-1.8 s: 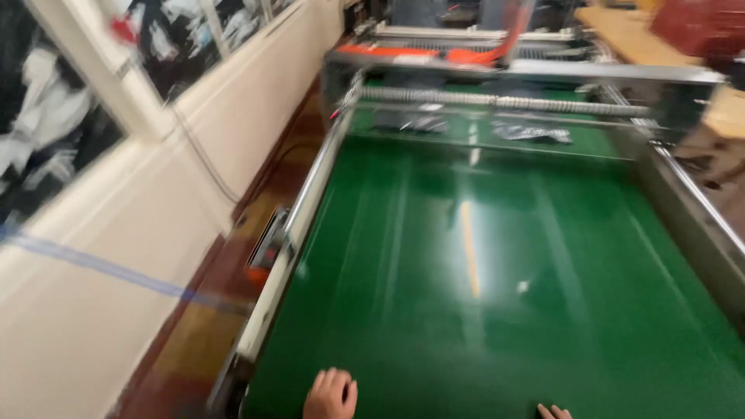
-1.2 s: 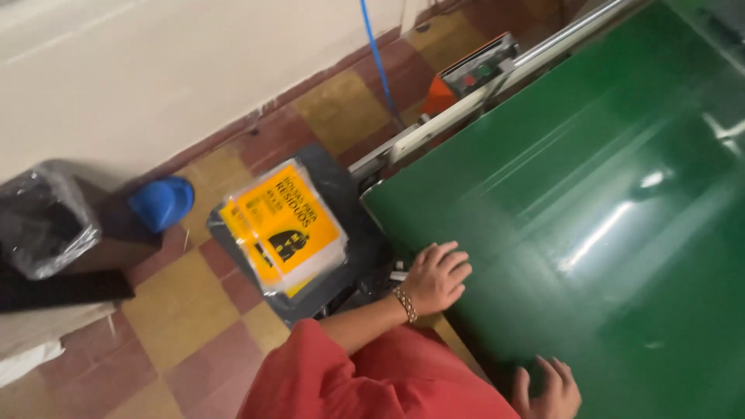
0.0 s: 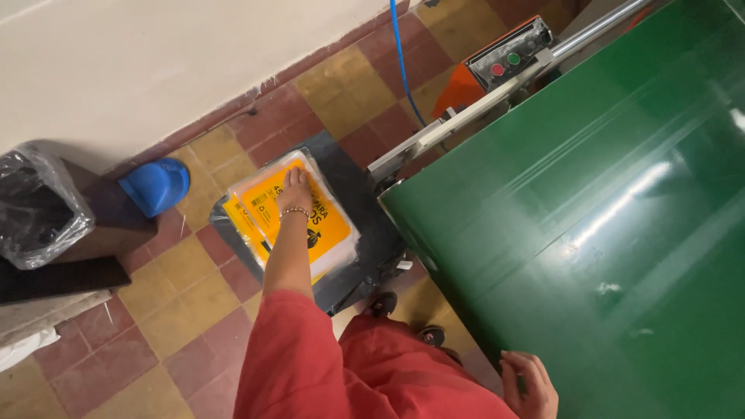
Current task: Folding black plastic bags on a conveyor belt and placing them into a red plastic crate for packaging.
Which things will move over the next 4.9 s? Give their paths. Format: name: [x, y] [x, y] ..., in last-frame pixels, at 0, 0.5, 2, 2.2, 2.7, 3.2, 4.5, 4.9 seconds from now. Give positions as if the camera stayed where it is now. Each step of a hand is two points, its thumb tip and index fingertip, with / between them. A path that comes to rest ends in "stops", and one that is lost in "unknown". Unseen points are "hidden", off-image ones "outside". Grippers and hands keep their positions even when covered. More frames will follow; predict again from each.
black plastic bag stack: outside outside outside outside [587, 210] [578, 206] [549, 216] [576, 219]
yellow printed packaging sleeve: [296, 213] [296, 217] [479, 285] [479, 285] [479, 285] [479, 285] hidden hidden
left hand: [303, 200]/[301, 169] [310, 189]/[311, 180] [545, 364]/[547, 351] [543, 371]/[556, 345] [519, 370]/[540, 322] [521, 319]/[537, 310] [583, 136]/[590, 119] [595, 181]/[599, 190]
right hand: [506, 362]/[503, 356] [521, 367]/[519, 360] [639, 396]/[634, 372] [629, 384]/[626, 361] [595, 367]/[580, 335] [545, 318]/[562, 304] [644, 215]/[678, 206] [648, 216]/[666, 210]

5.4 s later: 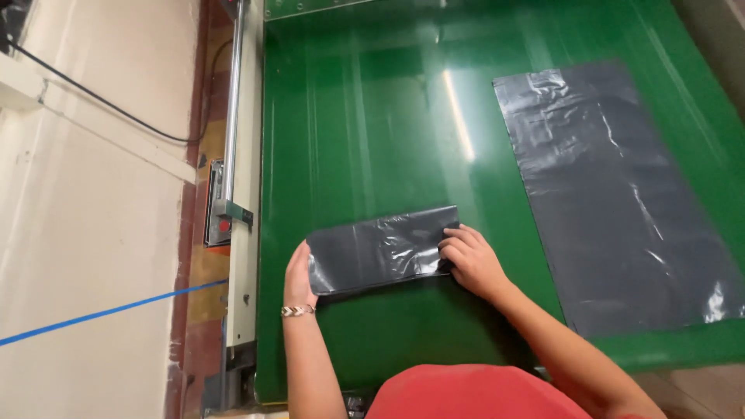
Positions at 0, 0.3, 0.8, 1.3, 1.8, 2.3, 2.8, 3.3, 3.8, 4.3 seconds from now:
black plastic bag stack: [382, 250] [384, 255] [379, 258] [408, 287] [408, 261] [402, 270] stops
black plastic bag stack: [608, 196] [608, 196] [608, 196] [608, 196] [608, 196] [584, 193] [580, 183] [557, 236] [532, 212] [545, 213]
left hand: [304, 247]/[309, 239] [364, 252]/[348, 226] [359, 300]/[346, 264] [382, 275]/[392, 296] [383, 253]/[370, 258] [594, 348]/[596, 301] [564, 311]/[574, 282] [519, 226]/[508, 219] [504, 167]/[486, 162] [541, 191]/[554, 197]
right hand: [452, 259]/[444, 256] [399, 272]/[397, 247] [414, 250]/[424, 207] [420, 323]/[414, 322] [441, 277]/[438, 266] [682, 277]/[737, 280] [715, 250]/[736, 229] [665, 224]/[661, 219] [588, 165]/[627, 152] [616, 162]/[622, 151]

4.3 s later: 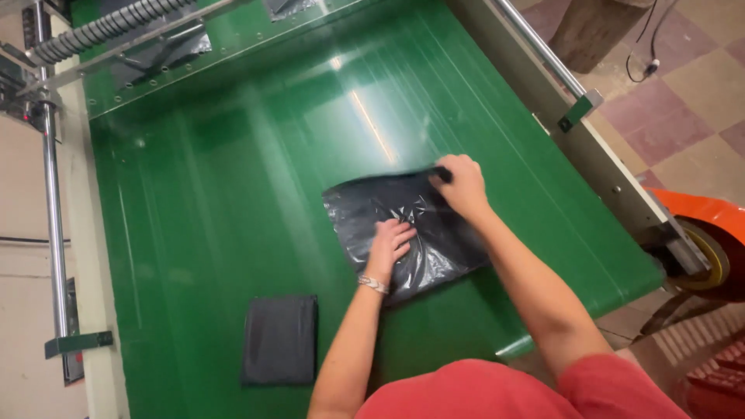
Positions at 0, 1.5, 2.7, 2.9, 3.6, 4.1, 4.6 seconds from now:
black plastic bag stack: [281, 340] [281, 340] [281, 340] [281, 340] [275, 348] [277, 353] outside
black plastic bag stack: [407, 233] [428, 253] [442, 258] [346, 317] [274, 341] [278, 350] outside
left hand: [380, 225]/[401, 222] [399, 303]/[397, 299] [412, 261]/[404, 260] [310, 323]/[301, 318] [257, 335]/[238, 331] [268, 343]/[261, 325] outside
right hand: [435, 181]/[435, 171] [417, 318]/[402, 283] [447, 272]/[463, 251] [359, 314]/[367, 266] [269, 391]/[254, 346] [262, 410]/[268, 347] outside

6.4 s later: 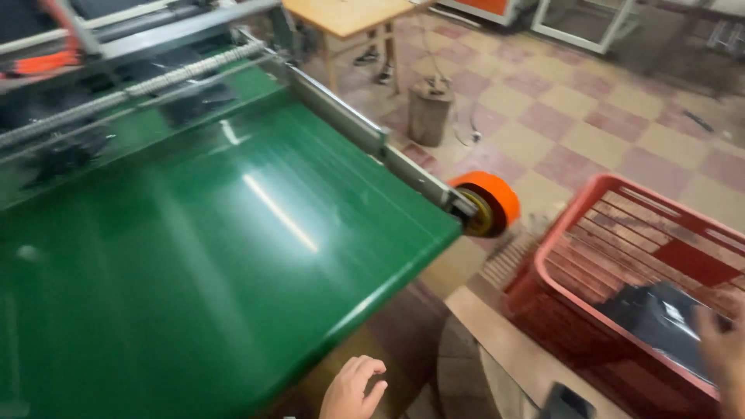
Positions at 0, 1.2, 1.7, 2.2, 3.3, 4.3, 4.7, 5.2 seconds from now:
black plastic bag stack: [64, 151] [64, 151] [64, 151] [64, 151] [64, 151] [113, 337] stops
left hand: [382, 381]/[382, 372] [182, 384]/[181, 381] [194, 396]/[187, 392] [200, 402]/[196, 393] [157, 410]/[145, 404] [147, 395]/[144, 395] [146, 396]/[153, 397] [159, 396]/[169, 410]
right hand: [665, 295]/[671, 282] [300, 321]/[308, 295] [303, 320]/[312, 295] [278, 328]/[280, 309] [226, 358]/[225, 344] [196, 364]/[201, 343] [182, 366]/[192, 359] [183, 358]/[185, 333]

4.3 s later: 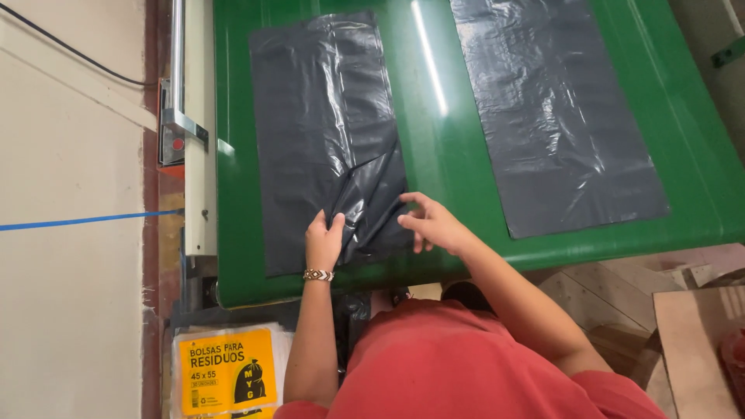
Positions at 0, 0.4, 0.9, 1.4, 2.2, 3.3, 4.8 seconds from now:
black plastic bag stack: [331, 145] [330, 148] [328, 143] [326, 143] [324, 144] [328, 148] [350, 126]
left hand: [341, 215]/[334, 210] [338, 213]/[337, 214] [344, 218]/[345, 232] [353, 223]/[353, 230] [352, 207]/[363, 213] [369, 236]/[370, 223] [285, 102]/[279, 96]
right hand: [399, 219]/[402, 196] [392, 217]/[402, 215] [392, 207]/[395, 180] [395, 201]/[401, 181] [410, 229]/[413, 242] [412, 187]/[421, 195] [396, 95]/[402, 95]

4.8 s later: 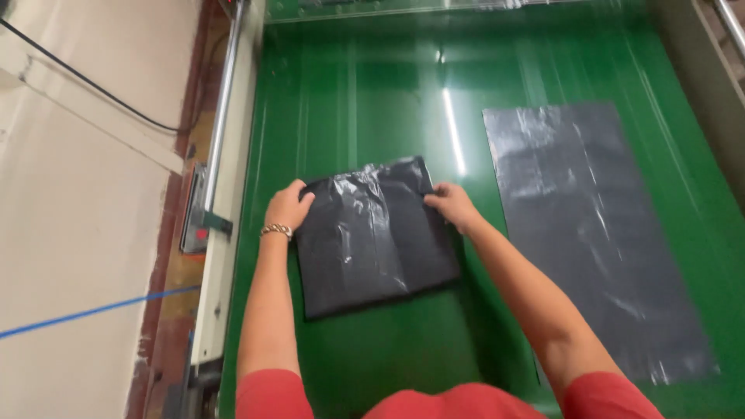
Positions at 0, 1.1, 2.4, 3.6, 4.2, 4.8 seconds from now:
black plastic bag stack: [375, 237] [370, 253] [383, 283] [377, 273] stops
black plastic bag stack: [588, 239] [588, 239] [588, 239] [577, 234] [532, 177] [532, 173]
left hand: [312, 196]/[306, 188] [283, 226]/[313, 231] [361, 328]/[355, 326] [587, 293]/[579, 279] [489, 152]/[477, 157] [542, 167]/[530, 155]
right hand: [423, 200]/[429, 199] [433, 255]/[424, 250] [368, 341]/[364, 325] [688, 306]/[706, 286] [609, 125]/[598, 127] [583, 124]/[593, 121]

